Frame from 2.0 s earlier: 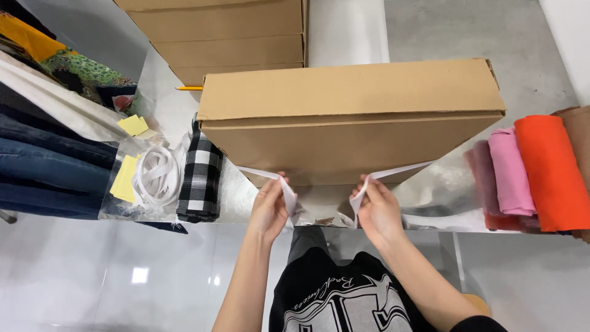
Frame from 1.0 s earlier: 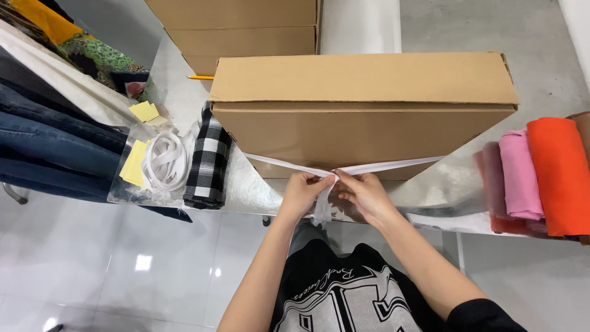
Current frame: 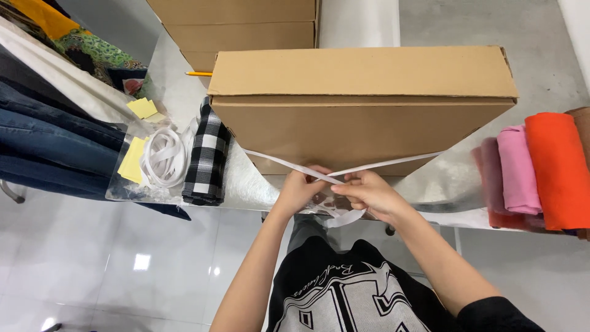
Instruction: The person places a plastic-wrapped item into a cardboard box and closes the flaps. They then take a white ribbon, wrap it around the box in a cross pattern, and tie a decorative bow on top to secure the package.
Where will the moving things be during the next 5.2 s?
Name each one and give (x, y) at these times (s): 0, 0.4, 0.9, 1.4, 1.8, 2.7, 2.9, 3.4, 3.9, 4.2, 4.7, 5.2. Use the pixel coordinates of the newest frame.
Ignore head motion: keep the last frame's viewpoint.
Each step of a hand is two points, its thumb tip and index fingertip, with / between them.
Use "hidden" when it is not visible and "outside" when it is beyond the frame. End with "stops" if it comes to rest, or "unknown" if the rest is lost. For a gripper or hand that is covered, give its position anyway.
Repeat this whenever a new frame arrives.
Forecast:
white ribbon strip: (331, 178) (329, 186) (335, 180) (339, 175) (335, 174) (335, 176) (334, 176) (343, 125) (341, 154) (341, 156) stops
left hand: (332, 185)/(334, 175) (331, 186)/(334, 181) (326, 181)/(332, 180) (330, 177)/(328, 181) (326, 176)/(324, 179) (327, 186)/(326, 185) (323, 196)/(326, 196) outside (339, 26)/(332, 39) (335, 145)/(317, 162) (347, 136)/(343, 136) (348, 75)/(340, 76)
right hand: (334, 188)/(341, 181) (339, 196)/(332, 189) (347, 191)/(349, 183) (356, 183)/(359, 180) (371, 221)/(381, 211) (342, 175)/(350, 178) (334, 175)/(343, 183) (343, 171)/(357, 186) (342, 167)/(348, 175) (340, 169)/(348, 179) (342, 172)/(347, 177) (341, 167)/(342, 169)

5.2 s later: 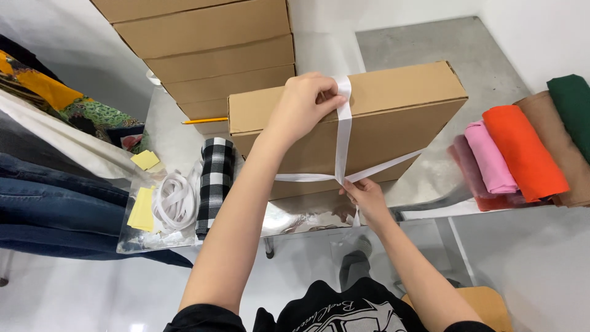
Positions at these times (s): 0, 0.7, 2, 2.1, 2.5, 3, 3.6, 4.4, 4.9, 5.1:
brown cardboard box: (345, 127) (345, 127) (347, 135) (345, 132) (340, 135) (317, 233) (312, 194) (332, 168) stops
white ribbon strip: (340, 171) (340, 172) (333, 176) (332, 177) (309, 182) (344, 148) (297, 165) (331, 167) stops
left hand: (339, 100)/(334, 102) (329, 88)/(322, 90) (357, 148)/(337, 100) (352, 142)/(333, 92) (294, 138)/(294, 67) (259, 264)/(283, 179) (302, 234)/(308, 202) (334, 225)/(342, 215) (327, 219)/(331, 205) (325, 216)/(329, 201)
right hand: (342, 180)/(343, 182) (342, 194)/(338, 195) (326, 190)/(321, 197) (327, 196)/(322, 203) (342, 199)/(337, 206) (357, 115)/(354, 114) (349, 60)/(330, 59) (348, 217)/(345, 219) (346, 263)/(346, 266) (349, 282)/(339, 275)

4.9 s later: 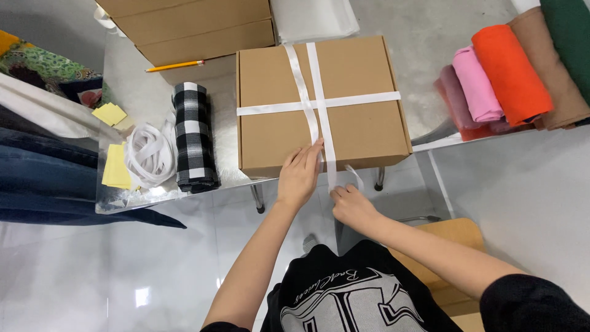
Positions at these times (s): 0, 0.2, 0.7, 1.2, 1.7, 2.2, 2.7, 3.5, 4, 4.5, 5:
white ribbon strip: (319, 103) (318, 104) (319, 104) (315, 104) (313, 100) (318, 110) (316, 110) (322, 117) (321, 109) stops
left hand: (318, 160)/(321, 145) (316, 157)/(319, 142) (321, 116)/(315, 106) (313, 108)/(311, 102) (310, 113)/(315, 105) (310, 117)/(309, 116) (312, 116)/(310, 113) (319, 126)/(315, 124) (317, 120)/(311, 117) (317, 118)/(314, 119) (322, 114)/(317, 120)
right hand: (338, 204)/(338, 207) (342, 222)/(332, 216) (333, 105)/(327, 100) outside/(290, 8) (308, 23)/outside (316, 52)/(312, 46) (316, 49)/(312, 47) (312, 49)/(311, 50) (323, 102)/(322, 104) (344, 152)/(340, 157) (338, 153)/(335, 155)

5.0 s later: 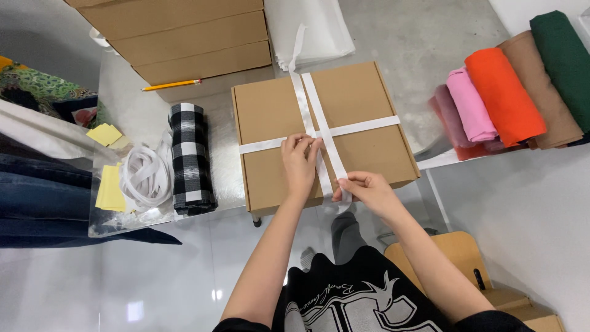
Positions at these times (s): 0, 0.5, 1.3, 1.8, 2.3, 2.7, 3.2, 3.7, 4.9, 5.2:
left hand: (320, 140)/(315, 145) (332, 96)/(335, 94) (277, 86)/(273, 76) (295, 128)/(294, 120) (322, 152)/(319, 148) (317, 143)/(317, 141) (350, 212)/(360, 200) (360, 257)/(365, 250) (330, 153)/(328, 153) (316, 142)/(319, 144)
right hand: (337, 181)/(334, 182) (339, 186)/(338, 187) (317, 95)/(320, 98) (316, 114)/(322, 114) (320, 128)/(324, 129) (328, 163)/(330, 162) (353, 184)/(353, 194) (351, 165)/(345, 170) (324, 169)/(325, 168) (324, 208)/(321, 209)

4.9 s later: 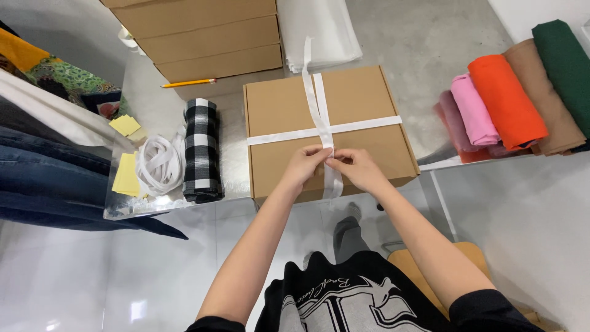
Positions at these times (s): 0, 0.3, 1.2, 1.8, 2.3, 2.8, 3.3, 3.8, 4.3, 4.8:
left hand: (334, 150)/(331, 151) (320, 138)/(323, 141) (322, 159)/(311, 151) (317, 173)/(309, 173) (304, 157)/(307, 155) (311, 126)/(307, 115) (309, 75)/(306, 75) (308, 69)/(303, 79) (301, 55)/(290, 57) (305, 147)/(304, 137)
right hand: (327, 165)/(327, 164) (325, 200)/(322, 202) (331, 205)/(324, 195) (322, 158)/(316, 160) (323, 148)/(317, 152) (318, 130)/(314, 135) (313, 100)/(314, 102) (325, 56)/(315, 43) (333, 95)/(328, 84) (324, 157)/(338, 149)

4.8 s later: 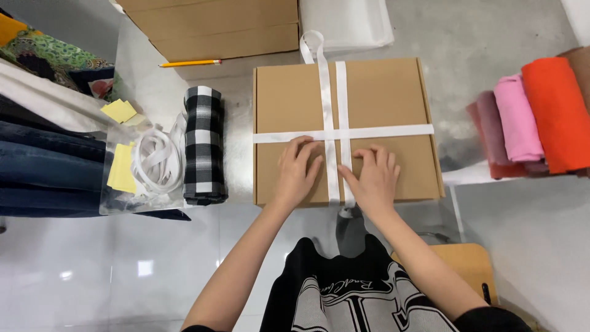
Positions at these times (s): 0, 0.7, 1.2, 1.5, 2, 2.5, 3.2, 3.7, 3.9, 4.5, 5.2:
white ribbon strip: (336, 134) (337, 141) (339, 143) (340, 151) (345, 153) (344, 142) (341, 142) (338, 143) (338, 144) (339, 140) (339, 135)
left hand: (320, 158)/(319, 145) (332, 212)/(331, 180) (325, 211)/(334, 181) (322, 214)/(332, 183) (324, 214)/(333, 181) (340, 208)/(337, 178) (335, 167)/(317, 158) (336, 169)/(319, 163) (335, 170)/(320, 164) (335, 165)/(331, 165) (350, 165)/(340, 163)
right hand: (340, 167)/(357, 159) (342, 165)/(347, 167) (345, 194)/(342, 201) (342, 209)/(339, 220) (343, 224)/(343, 241) (341, 216)/(341, 226) (347, 109)/(343, 99) (311, 74)/(317, 66) (320, 43)/(323, 39) (346, 70)/(348, 68) (327, 108)/(331, 105)

